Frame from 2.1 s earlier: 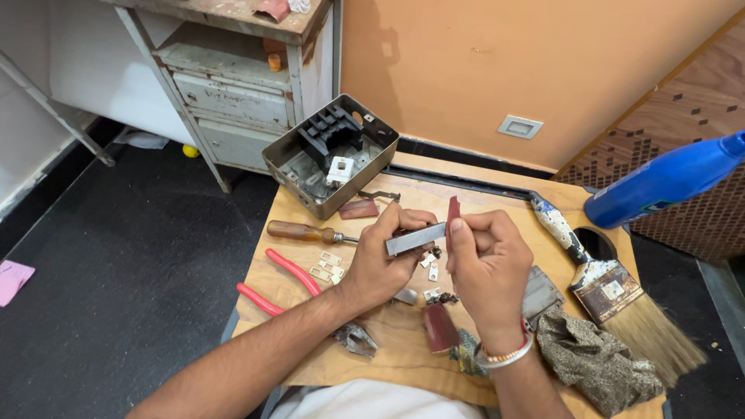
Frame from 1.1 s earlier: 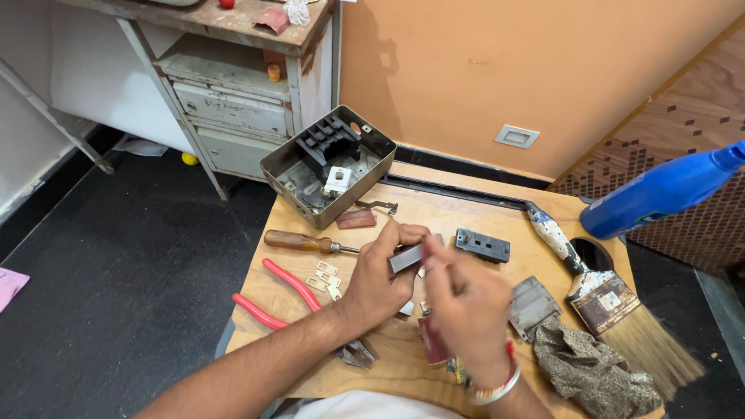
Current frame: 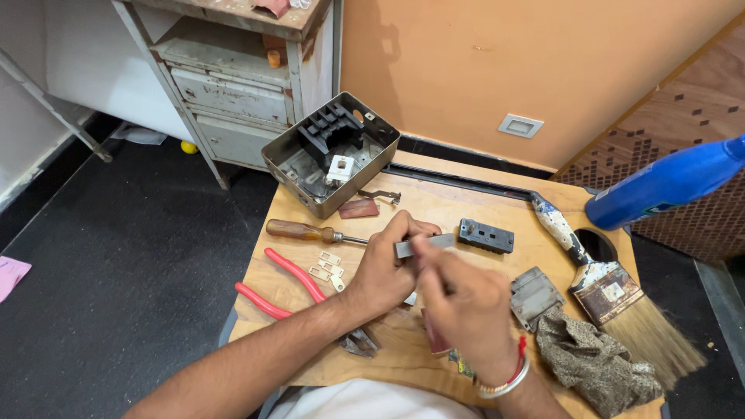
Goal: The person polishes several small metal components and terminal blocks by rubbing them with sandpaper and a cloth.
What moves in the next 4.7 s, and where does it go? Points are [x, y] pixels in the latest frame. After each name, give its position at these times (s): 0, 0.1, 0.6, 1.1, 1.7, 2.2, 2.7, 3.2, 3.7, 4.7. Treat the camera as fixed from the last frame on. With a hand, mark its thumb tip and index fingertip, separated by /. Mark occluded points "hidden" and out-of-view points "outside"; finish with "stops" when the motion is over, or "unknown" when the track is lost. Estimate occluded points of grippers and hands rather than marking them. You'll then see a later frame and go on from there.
grey rectangular metal bar: [426, 244] [415, 244] [423, 245] [417, 244] [417, 225] [428, 235] [436, 247] hidden hidden [435, 253]
folded red sandpaper strip: [417, 251] [438, 241] [412, 258] [447, 235] [514, 218] [533, 233] [494, 256] [486, 263] [490, 248] [501, 260]
grey-brown cloth rag: [595, 363] [595, 363] [595, 363] [595, 363] [595, 363] [595, 363] [595, 363] [595, 363] [585, 337] [602, 283]
left hand: [431, 247]/[426, 236] [431, 252]/[424, 239] [434, 259]/[422, 234] [424, 249]/[421, 231] [432, 240]/[423, 227] [432, 242]/[424, 232] [472, 249]/[462, 261] [475, 257]/[484, 233] [472, 247]/[474, 232] [477, 254]/[483, 245]
right hand: [421, 265]/[416, 241] [442, 249]/[438, 227] [428, 262]/[423, 242] [444, 237]/[440, 236] [518, 228]/[521, 200] [540, 246]/[520, 236] [504, 254]/[499, 244] [490, 262]/[480, 255] [544, 352]/[572, 307] [603, 212]/[600, 206]

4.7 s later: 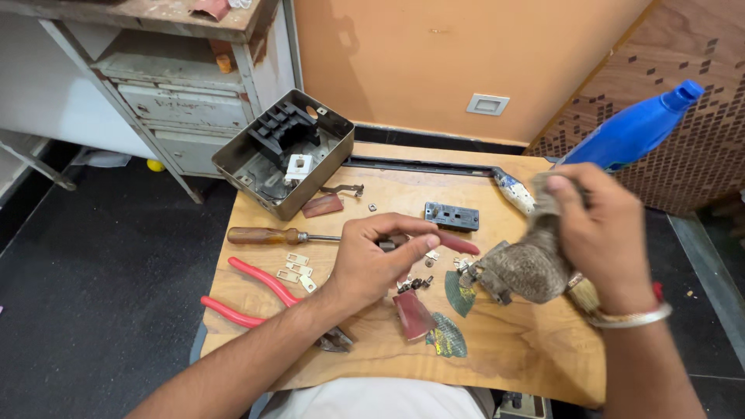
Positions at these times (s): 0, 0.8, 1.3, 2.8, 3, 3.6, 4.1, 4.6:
grey rectangular metal bar: [390, 244] [422, 243] hidden [408, 255] [404, 238] [363, 197] [390, 230] [417, 264]
folded red sandpaper strip: [455, 243] [471, 230] hidden hidden hidden hidden [455, 243] [455, 243]
grey-brown cloth rag: [536, 256] [557, 276] [433, 207] [406, 195] [457, 173] [396, 261] [364, 201] [448, 183]
left hand: [431, 240]/[436, 230] [451, 174]/[464, 208] [398, 166]/[447, 191] [369, 173]/[434, 182] [346, 156]/[424, 167] [276, 143]/[352, 143] [340, 170]/[397, 171] [369, 184]/[432, 196]
right hand: [549, 183]/[547, 178] [575, 235]/[563, 219] [420, 233]/[425, 205] [413, 209]/[417, 197] [471, 166]/[462, 164] [430, 268]/[397, 250] [388, 215]/[386, 190] [475, 132]/[463, 174]

